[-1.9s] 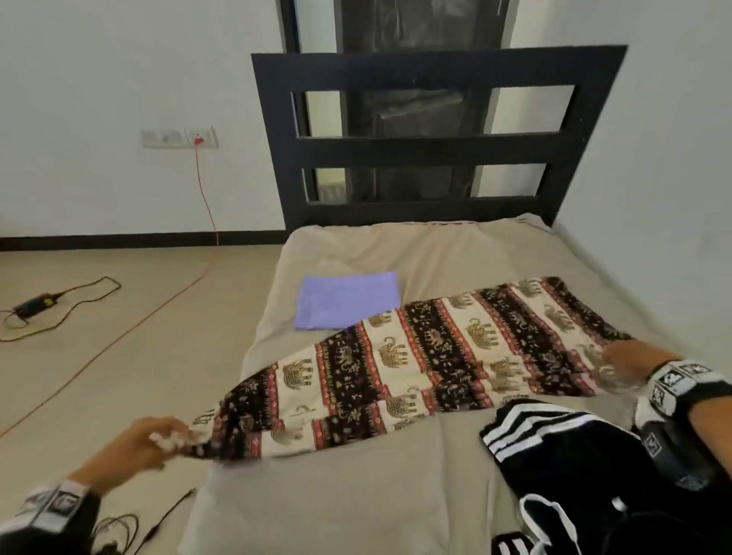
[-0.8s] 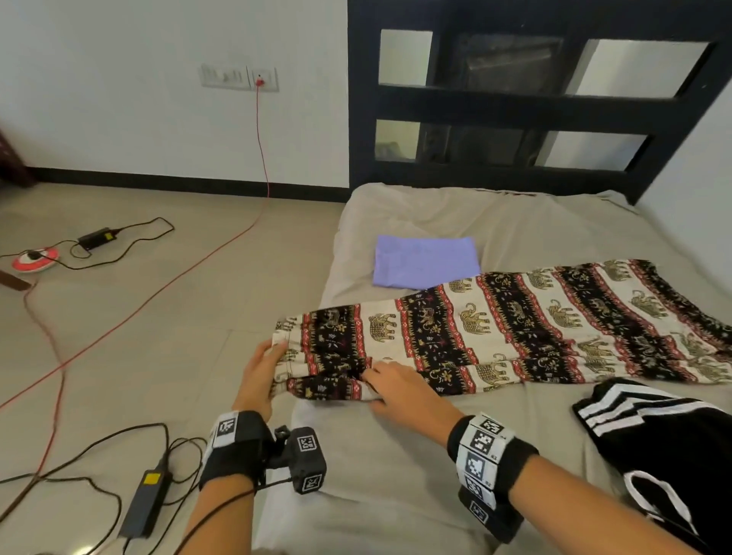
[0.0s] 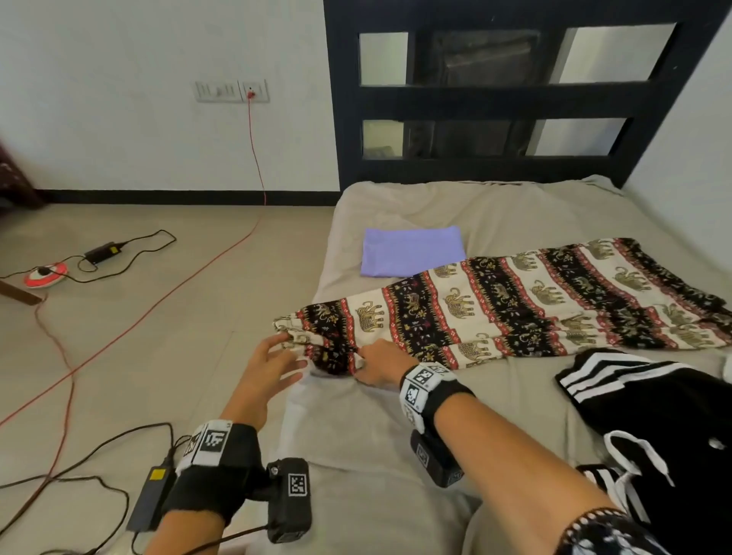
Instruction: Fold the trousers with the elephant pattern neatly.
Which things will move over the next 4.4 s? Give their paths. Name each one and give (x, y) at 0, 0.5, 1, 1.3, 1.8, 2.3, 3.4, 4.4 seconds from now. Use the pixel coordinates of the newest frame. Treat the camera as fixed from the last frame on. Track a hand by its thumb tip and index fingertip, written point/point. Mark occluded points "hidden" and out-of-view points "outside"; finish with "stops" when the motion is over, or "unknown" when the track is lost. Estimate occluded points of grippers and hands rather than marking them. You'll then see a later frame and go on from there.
elephant-pattern trousers: (480, 309) (448, 304) (441, 305) (440, 307) (440, 307) (453, 310) (465, 313) (470, 310)
left hand: (294, 351)/(291, 337) (280, 312)/(294, 321) (286, 338)/(295, 325) (274, 342)/(284, 330) (274, 332)/(269, 337) (281, 333)/(262, 327) (403, 337)/(406, 332) (426, 355)/(427, 349)
right hand: (356, 369)/(365, 361) (283, 342)/(296, 321) (297, 316)/(301, 323) (294, 325)/(300, 333) (292, 357)/(288, 344) (459, 338)/(454, 335) (569, 322)/(567, 321) (654, 279)/(665, 287)

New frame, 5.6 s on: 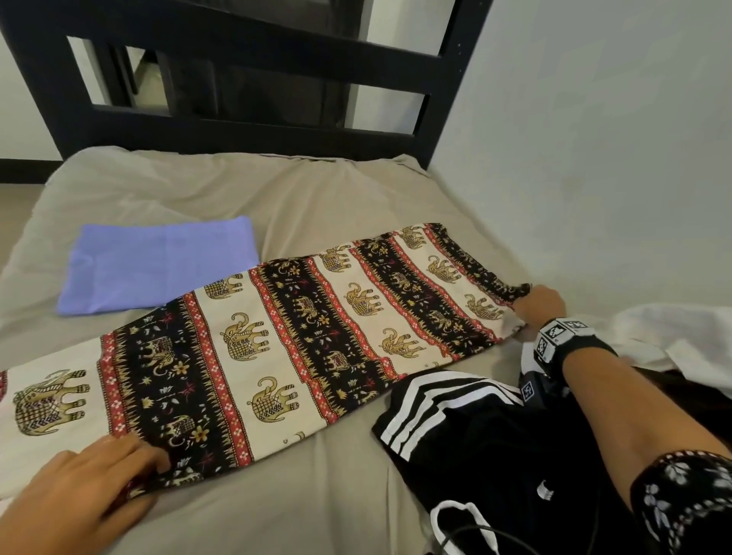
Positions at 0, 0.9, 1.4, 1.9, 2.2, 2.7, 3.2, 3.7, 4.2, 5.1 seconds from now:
elephant-pattern trousers: (269, 355) (257, 359) (245, 368) (236, 373) (239, 374) (250, 373) (260, 372) stops
black garment with white stripes: (532, 475) (532, 475) (532, 475) (532, 475) (532, 475) (532, 475) (532, 475) (532, 475) (589, 551) (516, 529)
left hand: (155, 490)/(171, 456) outside/(214, 462) (190, 530)/(176, 495) (177, 520)/(169, 520) (182, 515)/(177, 519) (171, 532)/(169, 532) (165, 548)/(168, 538) (161, 550)/(169, 536) (156, 552)/(168, 537) (154, 554)/(161, 539)
right hand: (520, 304)/(527, 308) (446, 299)/(449, 290) (303, 437)/(294, 405) (274, 466)/(281, 434) (316, 423)/(268, 415) (442, 339)/(440, 330) (507, 323)/(508, 316) (495, 252)/(500, 258) (432, 448)/(428, 443) (495, 328)/(494, 331)

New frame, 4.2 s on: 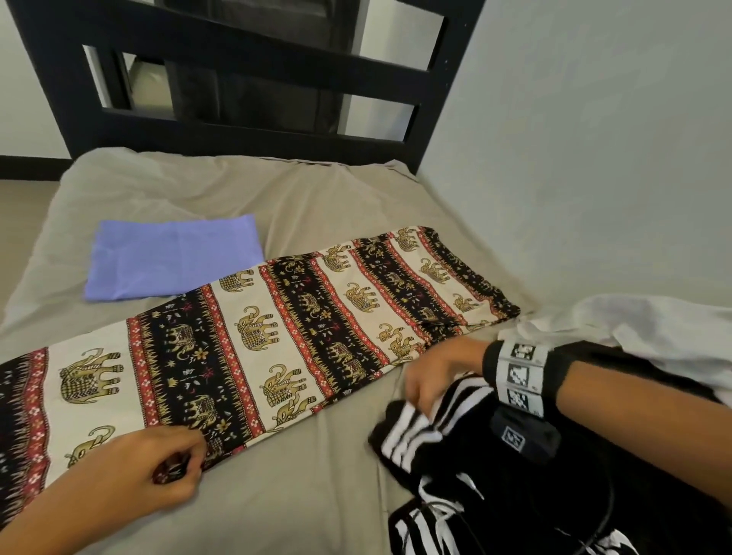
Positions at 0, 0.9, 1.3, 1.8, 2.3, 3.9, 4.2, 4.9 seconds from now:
elephant-pattern trousers: (272, 349) (271, 352) (270, 360) (268, 361) (263, 356) hidden (124, 437) (278, 358)
black garment with white stripes: (538, 481) (497, 468) stops
left hand: (188, 490)/(196, 481) (184, 496)/(189, 483) (218, 480)/(233, 454) (36, 423)/(36, 380) outside unknown
right hand: (417, 415)/(414, 414) (474, 318)/(473, 321) (477, 312)/(472, 312) (269, 309)/(265, 286) (166, 360)/(178, 312) unknown

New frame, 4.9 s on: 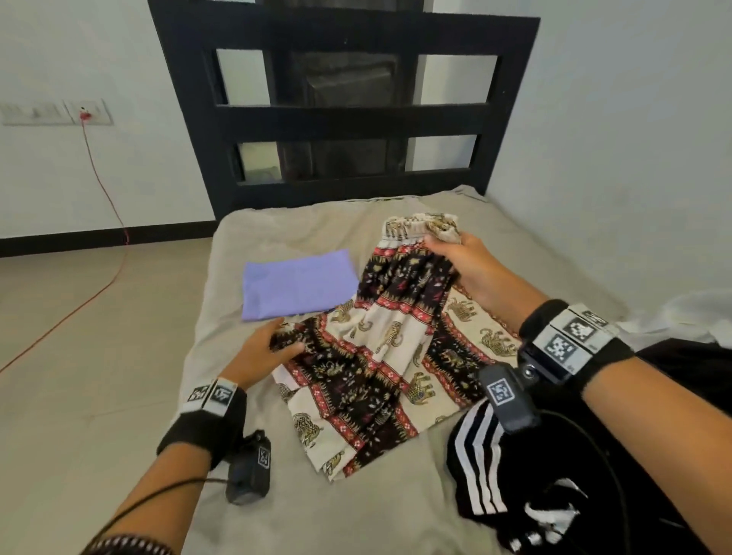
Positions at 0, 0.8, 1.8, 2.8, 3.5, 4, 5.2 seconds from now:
elephant-pattern trousers: (383, 355) (411, 355) (415, 350) (377, 264) (285, 279) (314, 415) (341, 474)
left hand: (307, 348)/(286, 319) (309, 336)/(299, 337) (312, 328)/(294, 339) (167, 67)/(188, 56) (58, 54)/(69, 75) (149, 463)/(168, 464) (258, 376)/(251, 370)
right hand: (419, 238)/(424, 238) (497, 299)/(513, 289) (356, 478)/(365, 449) (480, 99)/(486, 109) (380, 72)/(380, 78) (476, 368)/(447, 359) (371, 348)/(386, 346)

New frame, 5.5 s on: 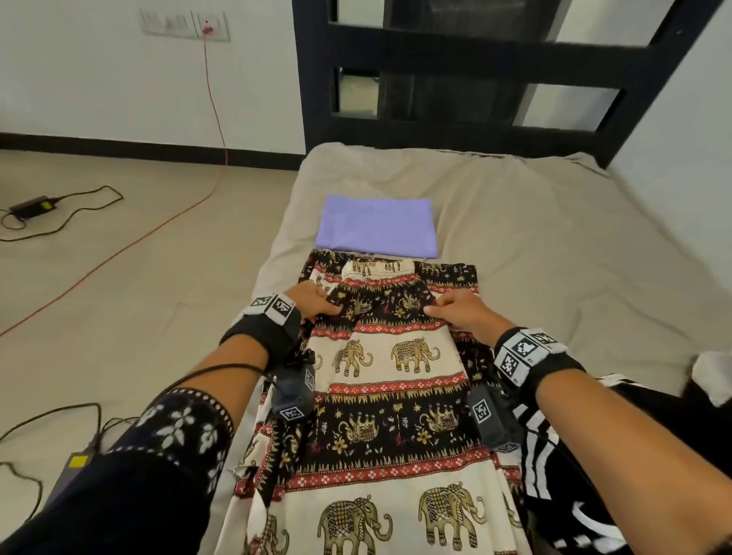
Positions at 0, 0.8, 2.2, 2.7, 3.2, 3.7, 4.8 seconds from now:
elephant-pattern trousers: (383, 412) (383, 399) (370, 424) (372, 418) (371, 420) (374, 416) (377, 411)
black garment with white stripes: (595, 498) (595, 498) (595, 498) (595, 498) (595, 498) (595, 498) outside
left hand: (342, 308)/(330, 312) (346, 282)/(327, 303) (266, 554)/outside (241, 541)/outside outside (224, 529)/(221, 511) (286, 417)/(276, 408)
right hand: (426, 309)/(435, 316) (429, 301)/(447, 302) (489, 508)/(512, 505) (506, 529)/(526, 499) outside/(527, 548) (536, 537)/(544, 506) (697, 337)/(719, 304)

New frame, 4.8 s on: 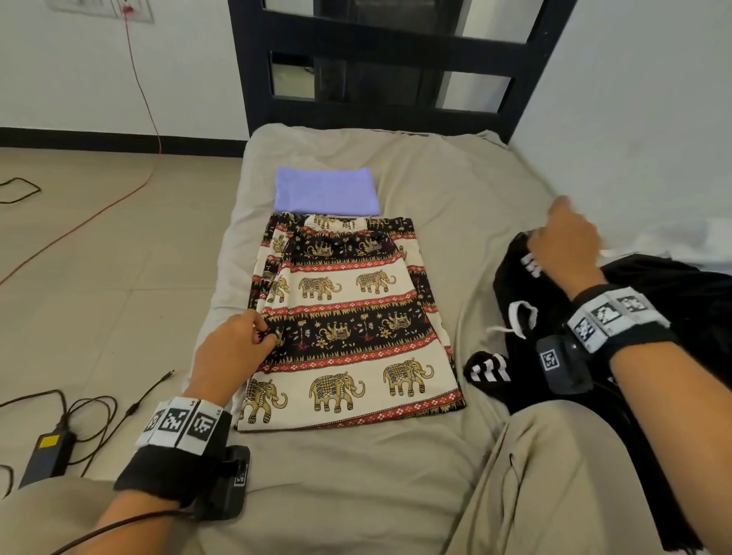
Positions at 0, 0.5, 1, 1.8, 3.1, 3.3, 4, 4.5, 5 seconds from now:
elephant-pattern trousers: (345, 320) (341, 320) (345, 318) (342, 320) (343, 348) (350, 329) (350, 302) (347, 305) (348, 296)
black garment with white stripes: (629, 343) (603, 331) stops
left hand: (273, 333)/(263, 328) (278, 323)/(263, 332) (271, 307)/(256, 315) (296, 424)/(295, 385) (256, 395)/(257, 398) (260, 311)/(259, 318) (284, 235)/(278, 234) (297, 323)/(313, 256) (270, 285)/(254, 280)
right hand: (549, 232)/(560, 210) (412, 321)/(425, 312) (410, 298)/(429, 300) (403, 436)/(405, 390) (467, 381)/(475, 379) (457, 324)/(457, 330) (408, 255)/(412, 257) (402, 322)/(387, 257) (398, 281)/(401, 254)

